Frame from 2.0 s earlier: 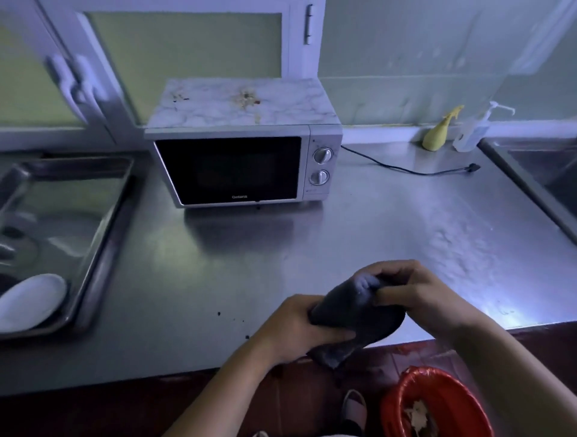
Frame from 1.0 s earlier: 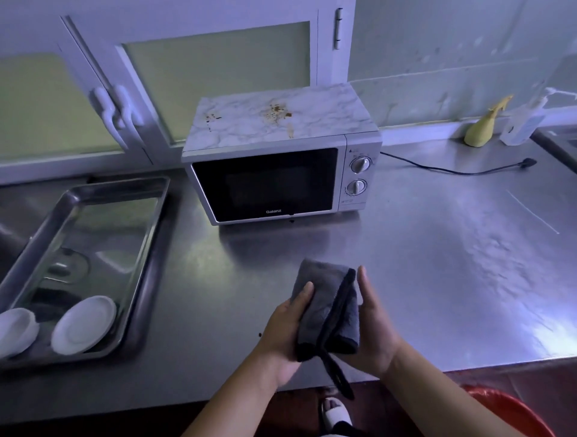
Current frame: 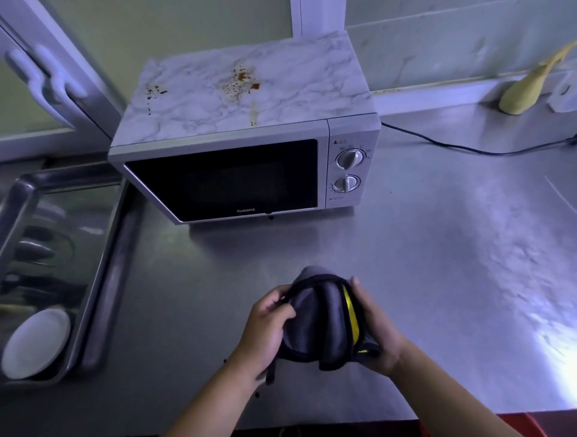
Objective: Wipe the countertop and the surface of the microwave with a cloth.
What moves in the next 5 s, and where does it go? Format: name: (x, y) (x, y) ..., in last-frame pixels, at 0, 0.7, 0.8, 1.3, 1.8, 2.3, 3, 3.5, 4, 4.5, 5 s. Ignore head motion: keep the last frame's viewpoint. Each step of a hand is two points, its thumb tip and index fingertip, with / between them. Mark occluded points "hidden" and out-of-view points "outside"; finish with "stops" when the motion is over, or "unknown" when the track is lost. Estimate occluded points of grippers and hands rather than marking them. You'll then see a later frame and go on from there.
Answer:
dark grey cloth: (323, 320) (357, 286) (390, 243) (395, 242) (379, 229) (370, 353) (315, 277) (289, 241) (266, 264) (294, 359) (246, 345)
left hand: (294, 311)/(306, 295) (308, 281)/(314, 276) (298, 275)/(299, 268) (248, 282)/(239, 272) (239, 299)/(225, 279) (239, 302)/(228, 278) (213, 307)/(194, 282) (208, 303)/(188, 280) (210, 300)/(190, 278) (209, 308)/(196, 280) (172, 328)/(152, 292)
right hand: (346, 276)/(314, 296) (373, 263)/(362, 271) (396, 230)/(394, 236) (370, 272)/(373, 244) (353, 222)/(367, 202) (341, 342)/(365, 315) (290, 267)/(314, 249) (265, 240)/(289, 222) (252, 284)/(258, 255) (269, 379)/(294, 345) (214, 349)/(251, 332)

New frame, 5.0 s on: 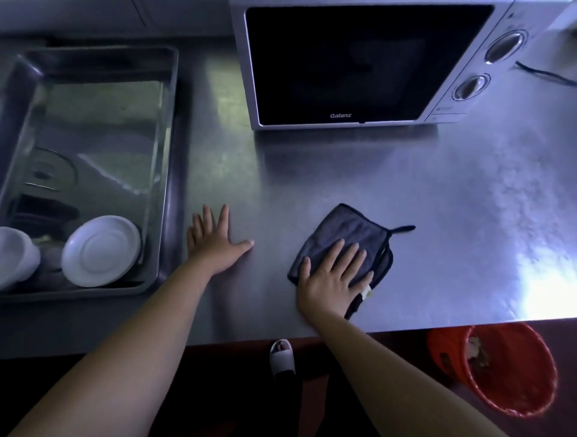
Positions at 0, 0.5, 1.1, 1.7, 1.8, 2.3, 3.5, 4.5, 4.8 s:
dark grey cloth: (343, 257) (302, 157) (296, 249) (305, 302) (297, 283) (267, 157) (343, 330) (394, 207) (392, 175)
left hand: (252, 241)/(223, 204) (252, 243)/(222, 205) (251, 242)/(221, 206) (238, 268)/(233, 242) (226, 286)/(226, 262) (206, 331)/(198, 299) (309, 301)/(310, 285) (348, 214)/(357, 202) (282, 168)/(290, 153)
right hand: (307, 260)/(344, 245) (277, 162)/(292, 138) (282, 279)/(283, 240) (262, 335)/(295, 288) (254, 301)/(293, 263) (238, 179)/(250, 149) (418, 273)/(344, 294) (388, 202)/(394, 198) (382, 199)/(373, 171)

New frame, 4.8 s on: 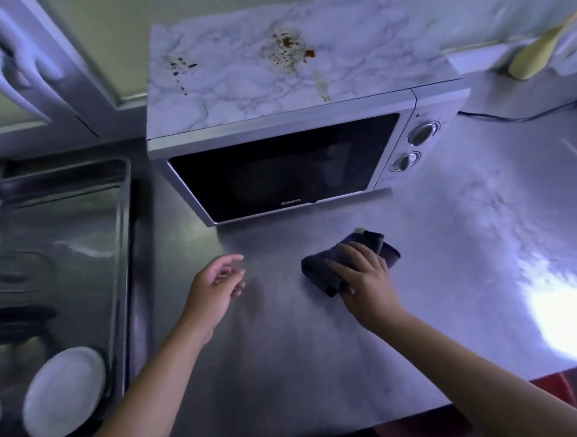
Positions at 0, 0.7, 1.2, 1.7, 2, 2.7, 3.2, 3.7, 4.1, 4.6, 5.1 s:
dark grey cloth: (348, 261) (327, 279) (395, 174) (445, 106) (429, 75) (407, 37) outside (405, 41) (418, 84) (360, 97) (370, 54)
left hand: (238, 274)/(243, 260) (196, 239)/(184, 222) (154, 131)/(162, 136) (158, 135)/(170, 134) (160, 134)/(170, 133) (247, 111)/(242, 96) (248, 109)/(245, 92) (249, 115)/(245, 102) (247, 111)/(245, 100) stops
right hand: (343, 286)/(329, 260) (338, 292)/(314, 268) (395, 170)/(389, 163) (443, 114)/(451, 78) (390, 99)/(383, 69) (365, 54)/(371, 20) outside (371, 67)/(370, 29) (392, 121)/(379, 87) (324, 110)/(319, 100) (330, 53)/(335, 46)

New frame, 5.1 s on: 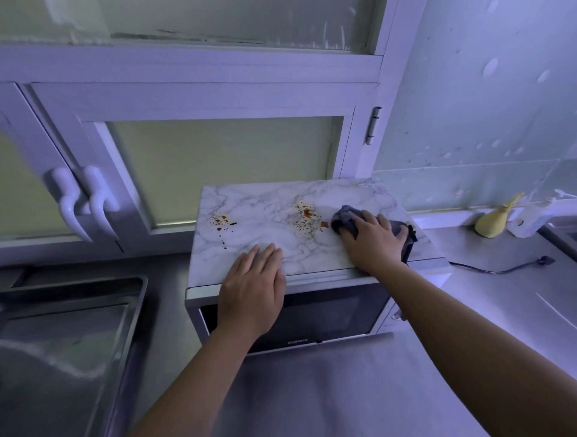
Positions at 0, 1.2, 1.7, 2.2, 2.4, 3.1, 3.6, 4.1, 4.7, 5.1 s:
dark grey cloth: (372, 230) (312, 218) (348, 262) (378, 288) (372, 321) (335, 253) (325, 230) (303, 183) (315, 263) (310, 255)
left hand: (278, 269)/(276, 253) (275, 266)/(273, 248) (277, 267)/(275, 249) (297, 269)/(305, 266) (339, 339)/(338, 330) (218, 268)/(202, 246) (224, 241)/(195, 228) stops
right hand: (342, 226)/(344, 218) (305, 213)/(308, 218) (340, 246)/(337, 256) (402, 245)/(373, 258) (415, 271)/(365, 281) (312, 266)/(309, 249) (291, 235)/(301, 210) (277, 187)/(287, 174) (285, 286)/(290, 245) (276, 264)/(285, 235)

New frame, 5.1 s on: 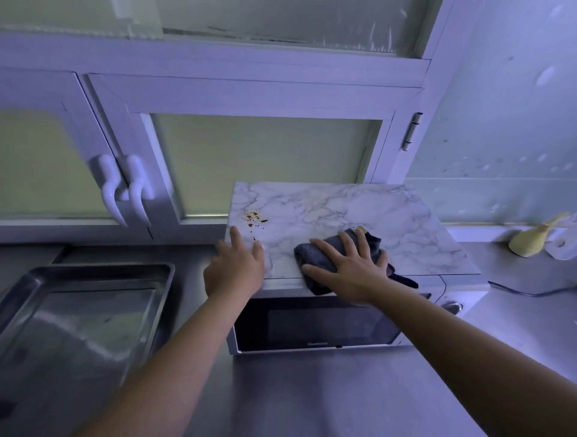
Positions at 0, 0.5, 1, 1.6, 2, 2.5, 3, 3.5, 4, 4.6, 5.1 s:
dark grey cloth: (339, 259) (313, 185) (323, 250) (369, 302) (379, 300) (301, 253) (309, 196) (268, 189) (265, 235) (323, 303) (313, 256)
left hand: (254, 238)/(229, 222) (252, 238)/(219, 221) (250, 239)/(222, 225) (252, 238)/(227, 228) (256, 239)/(229, 225) (239, 240)/(224, 225) (227, 243)/(218, 223) (225, 246)/(210, 222) (203, 231)/(198, 229) (211, 230)/(208, 232) (213, 231)/(213, 233)
right hand: (305, 265)/(314, 237) (288, 186)/(297, 174) (297, 277)/(303, 234) (358, 297)/(352, 269) (376, 285)/(367, 255) (285, 257)/(284, 218) (277, 207)/(288, 188) (238, 194)/(242, 180) (238, 278)/(236, 229) (331, 320)/(302, 313) (286, 286)/(278, 245)

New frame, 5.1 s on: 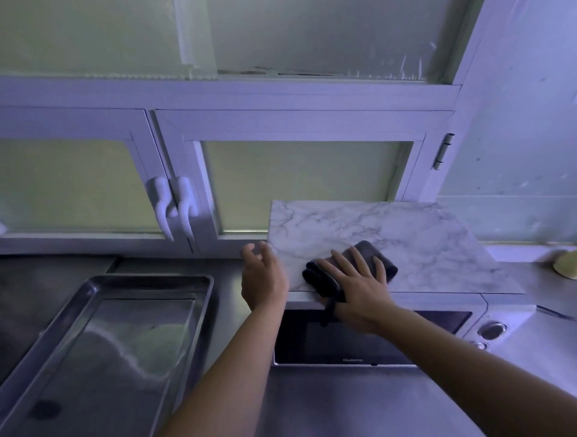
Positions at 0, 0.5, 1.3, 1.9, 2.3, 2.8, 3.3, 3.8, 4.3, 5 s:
dark grey cloth: (350, 270) (301, 229) (282, 251) (357, 285) (447, 287) (563, 333) outside outside (490, 322) (380, 327)
left hand: (257, 244)/(255, 246) (251, 252)/(260, 251) (219, 262)/(223, 257) (275, 311)/(288, 291) (295, 327)/(308, 289) (371, 381)/(372, 339) outside outside (272, 269)/(244, 260) (285, 268)/(280, 254)
right hand: (325, 298)/(316, 259) (275, 244)/(271, 222) (258, 274)/(253, 245) (329, 312)/(322, 275) (420, 320)/(410, 273) (558, 338)/(534, 331) (557, 417)/(488, 398) (460, 430)/(432, 422) (471, 320)/(475, 326) (369, 319)/(368, 327)

